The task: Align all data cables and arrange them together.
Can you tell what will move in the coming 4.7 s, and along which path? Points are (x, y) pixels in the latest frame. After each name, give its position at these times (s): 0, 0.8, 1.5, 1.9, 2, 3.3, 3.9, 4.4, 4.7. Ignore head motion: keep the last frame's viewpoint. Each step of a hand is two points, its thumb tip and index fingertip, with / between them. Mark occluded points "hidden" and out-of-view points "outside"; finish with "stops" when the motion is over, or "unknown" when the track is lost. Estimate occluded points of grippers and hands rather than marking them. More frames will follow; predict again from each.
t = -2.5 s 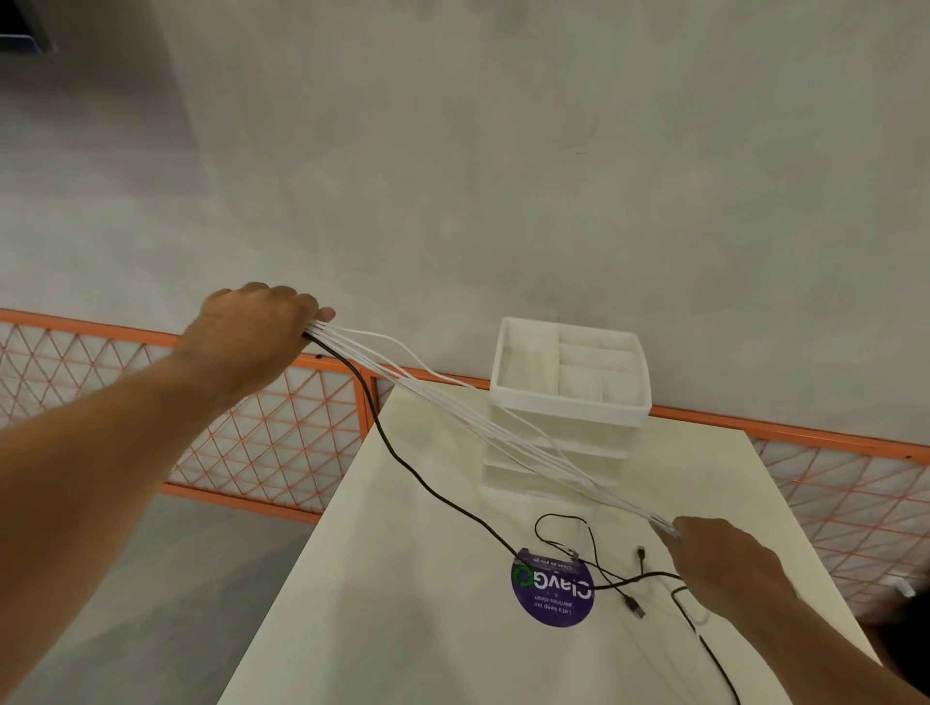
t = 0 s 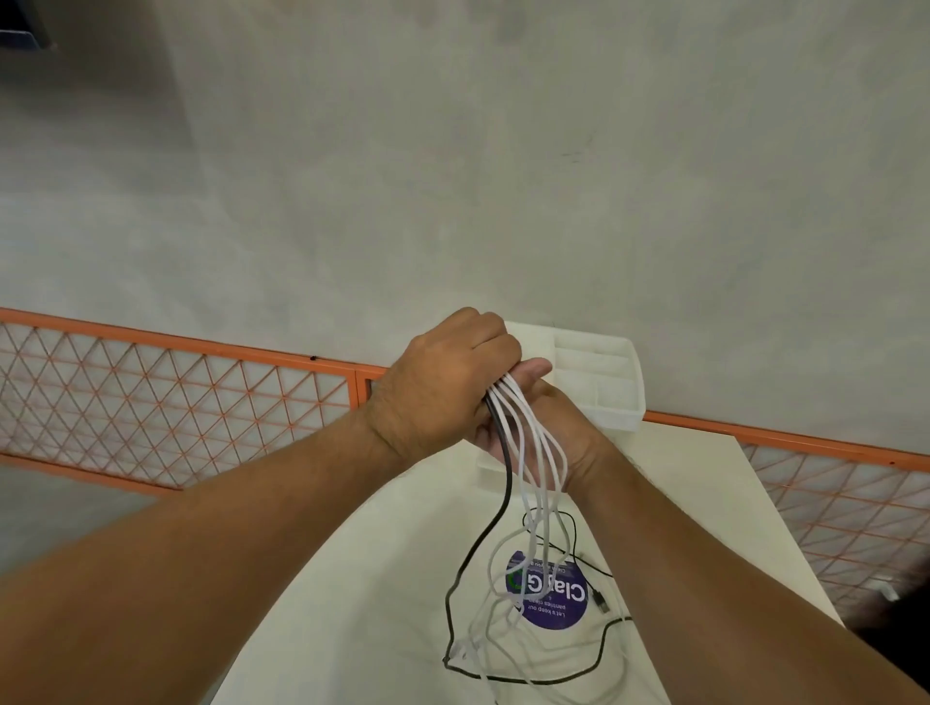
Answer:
bundle of white and black cables: (530, 487) (473, 511) (496, 665) (531, 699) outside (470, 673) (473, 680) (517, 645) (517, 645)
left hand: (538, 349)/(496, 366) (359, 451)/(338, 453) (327, 598)/(320, 607) (358, 596)/(360, 601) (377, 579)/(378, 581) (298, 675)/(260, 654) outside/(286, 648) (384, 598)/(360, 605) (447, 588)/(431, 605)
right hand: (461, 407)/(464, 404) (530, 520)/(573, 547) (649, 697)/(676, 694) (385, 699)/(435, 584) (396, 640)/(417, 589) outside outside (606, 599)/(606, 600) (592, 600)/(597, 594)

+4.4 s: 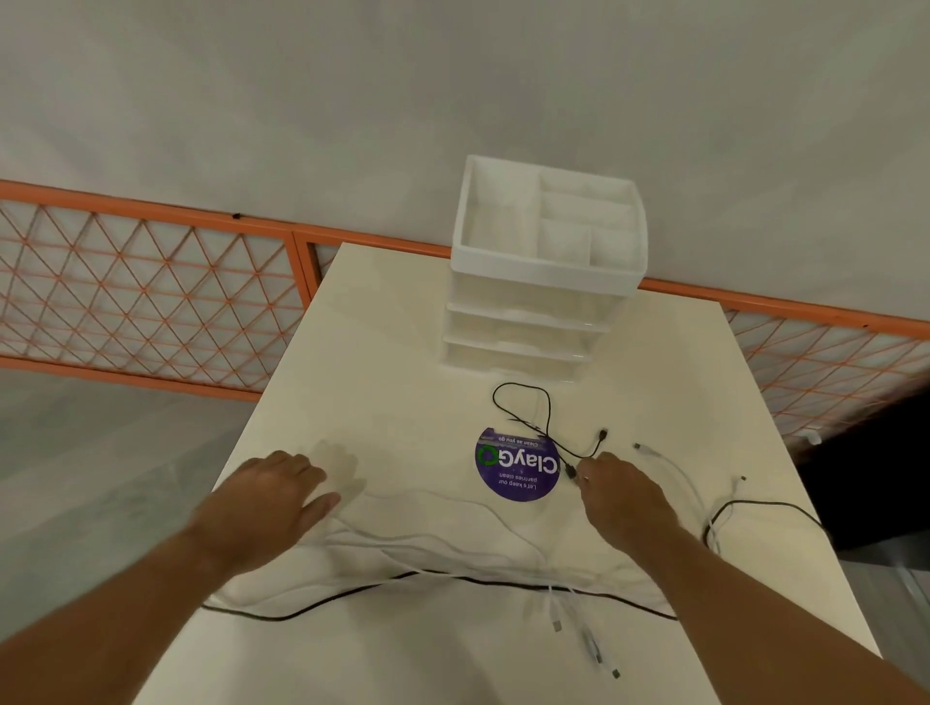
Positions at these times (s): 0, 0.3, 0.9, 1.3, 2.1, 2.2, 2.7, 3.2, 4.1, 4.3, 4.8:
short thin black cable: (532, 404) (533, 397) (513, 358) (569, 370) (649, 215) (648, 209) (618, 199) (500, 208) (610, 185) (588, 194) (613, 190)
left hand: (337, 490)/(314, 493) (410, 475)/(394, 490) (504, 392)/(517, 418) (567, 308)/(534, 375) (542, 187)/(517, 233) (531, 172)/(505, 230) (480, 163)/(445, 197) (236, 176)/(229, 229) (579, 156)/(567, 238) (643, 161)/(626, 247) (571, 163)/(523, 215)
right hand: (582, 472)/(581, 471) (565, 472)/(570, 465) (459, 466)/(460, 464) (541, 378)/(519, 392) (664, 185)/(733, 274) (663, 177)/(736, 264) (697, 183)/(735, 259) (754, 200)/(764, 261) (697, 200)/(676, 246) (658, 188)/(644, 241) (682, 174)/(693, 235)

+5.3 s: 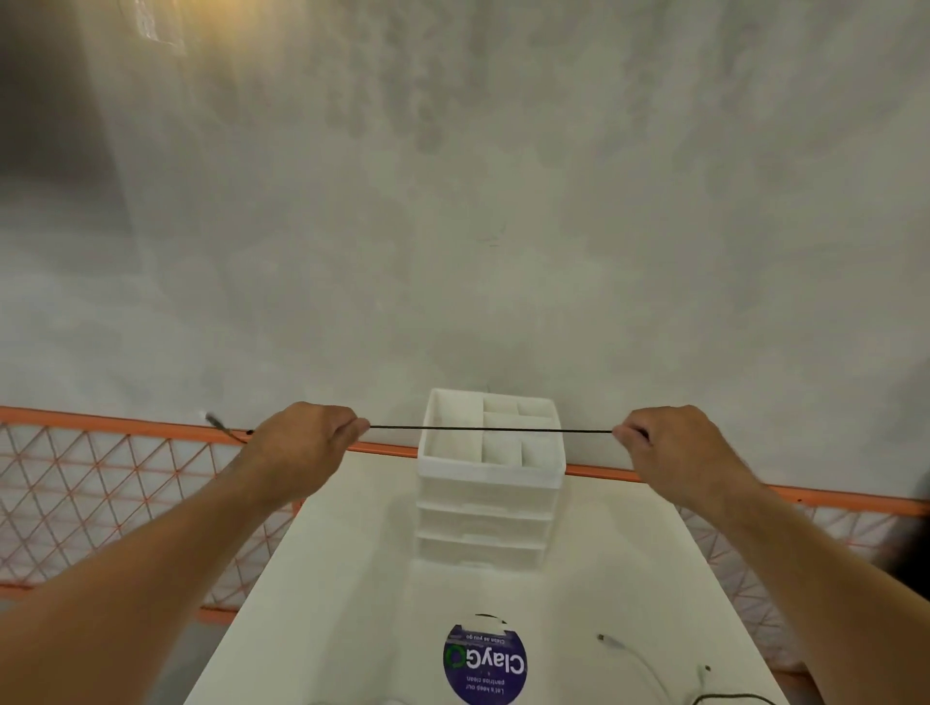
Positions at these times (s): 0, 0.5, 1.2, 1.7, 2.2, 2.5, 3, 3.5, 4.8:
short thin black cable: (472, 429) (502, 445) (442, 498) (370, 608) (362, 694) (351, 668) (350, 621) (269, 672) outside
left hand: (360, 415)/(339, 449) (476, 415)/(460, 438) (369, 477)/(341, 507) (259, 610)/(227, 636) outside (252, 683)/outside (241, 668)/(254, 689) (239, 675)/(240, 696) outside
right hand: (622, 422)/(637, 457) (512, 445)/(500, 427) (484, 495)/(506, 531) (482, 599)/(494, 609) (476, 674)/(476, 660) (469, 676)/(462, 680) (424, 686)/(420, 656) (274, 677)/(299, 696) outside

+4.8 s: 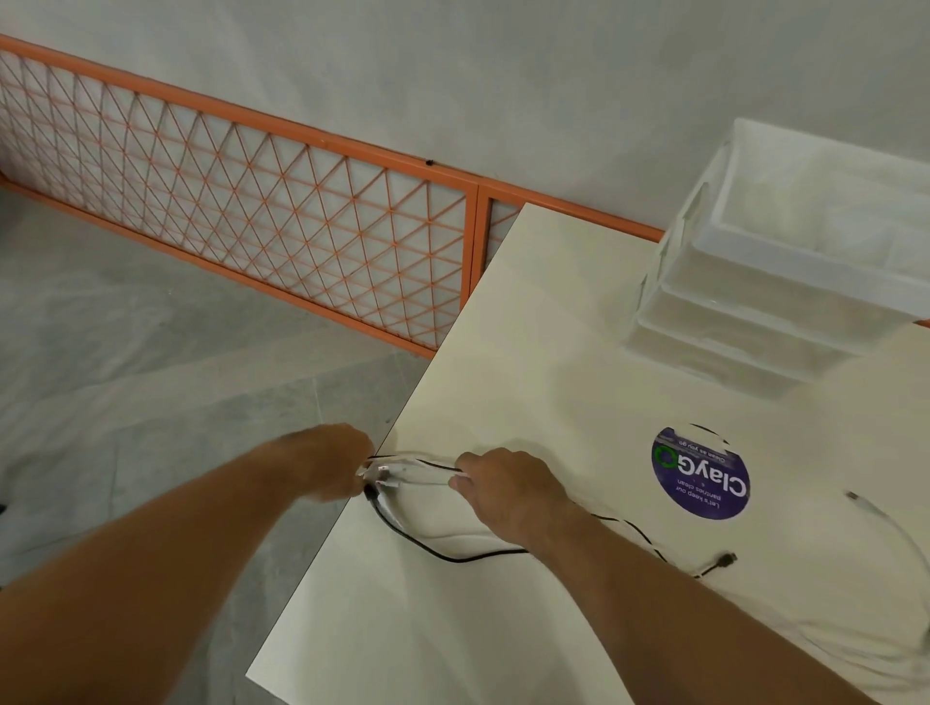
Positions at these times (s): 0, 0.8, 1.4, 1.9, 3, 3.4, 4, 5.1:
bundle of white and black cables: (625, 541) (625, 541) (625, 541) (625, 541) (643, 569) (634, 573) (628, 591) (519, 465)
short thin black cable: (453, 468) (506, 436) (511, 449) (510, 480) (501, 526) (588, 518) (480, 548) hidden
left hand: (365, 478)/(356, 473) (436, 429)/(414, 432) (432, 439)/(416, 434) (432, 463)/(416, 457) (401, 517)/(393, 517) (395, 525)/(390, 500) (363, 541)/(370, 527) (480, 463)/(494, 454)
right hand: (455, 470)/(468, 471) (514, 438)/(524, 441) (528, 455)/(529, 452) (496, 497)/(515, 475) (491, 531)/(508, 512) (509, 525)/(507, 507) (497, 547)/(493, 539) (512, 474)/(525, 485)

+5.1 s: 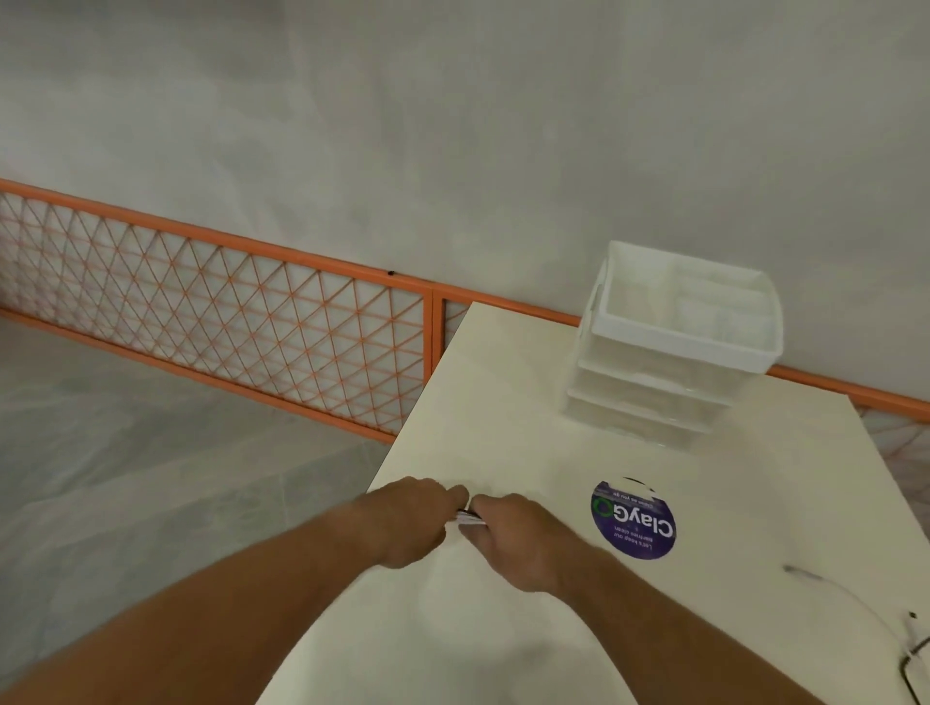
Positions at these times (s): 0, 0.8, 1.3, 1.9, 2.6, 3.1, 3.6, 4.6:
bundle of white and black cables: (472, 519) (596, 489) (664, 494) (706, 433) (720, 423) (776, 483) (754, 401) (720, 359)
short thin black cable: hidden hidden hidden hidden (669, 415) (658, 453) hidden hidden
left hand: (436, 516)/(449, 509) (535, 477)/(512, 478) (586, 478)/(561, 495) (620, 421)/(609, 431) (557, 396)/(535, 408) (595, 375)/(587, 382) (671, 382)/(631, 376) (492, 317)/(464, 326)
right hand: (464, 522)/(476, 533) (565, 495)/(590, 494) (632, 482)/(634, 484) (659, 425)/(675, 444) (756, 412)/(763, 435) (692, 530)/(713, 445) (674, 413)/(685, 427) (818, 392)/(846, 420)

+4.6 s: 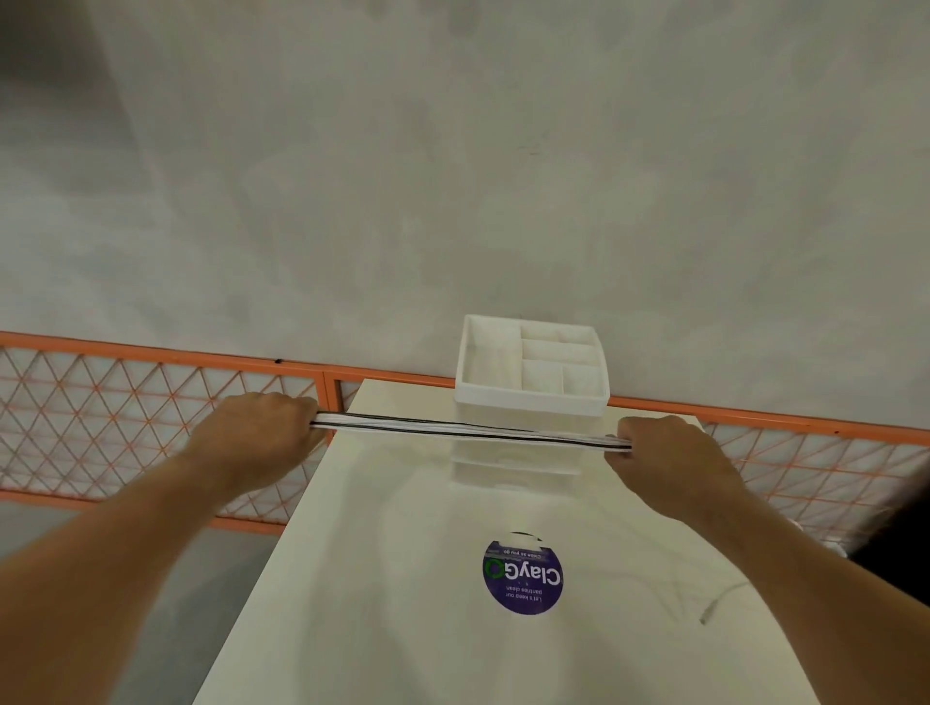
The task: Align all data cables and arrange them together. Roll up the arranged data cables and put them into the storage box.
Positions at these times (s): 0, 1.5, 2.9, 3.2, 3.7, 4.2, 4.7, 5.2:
bundle of white and black cables: (494, 432) (519, 412) (440, 386) (447, 394) (542, 428) (538, 389) (538, 405) (552, 478)
left hand: (330, 411)/(305, 423) (498, 408)/(470, 429) (274, 358)/(266, 394) (292, 363)/(283, 400) (498, 398)/(482, 401) (484, 393)/(458, 408) (400, 399)/(377, 415) (515, 415)/(493, 417)
right hand: (610, 435)/(630, 457) (526, 401)/(552, 416) (613, 406)/(632, 431) (634, 419)/(657, 448) (528, 457)/(534, 365) (585, 388)/(585, 402) (648, 413)/(654, 433) (536, 514)/(561, 414)

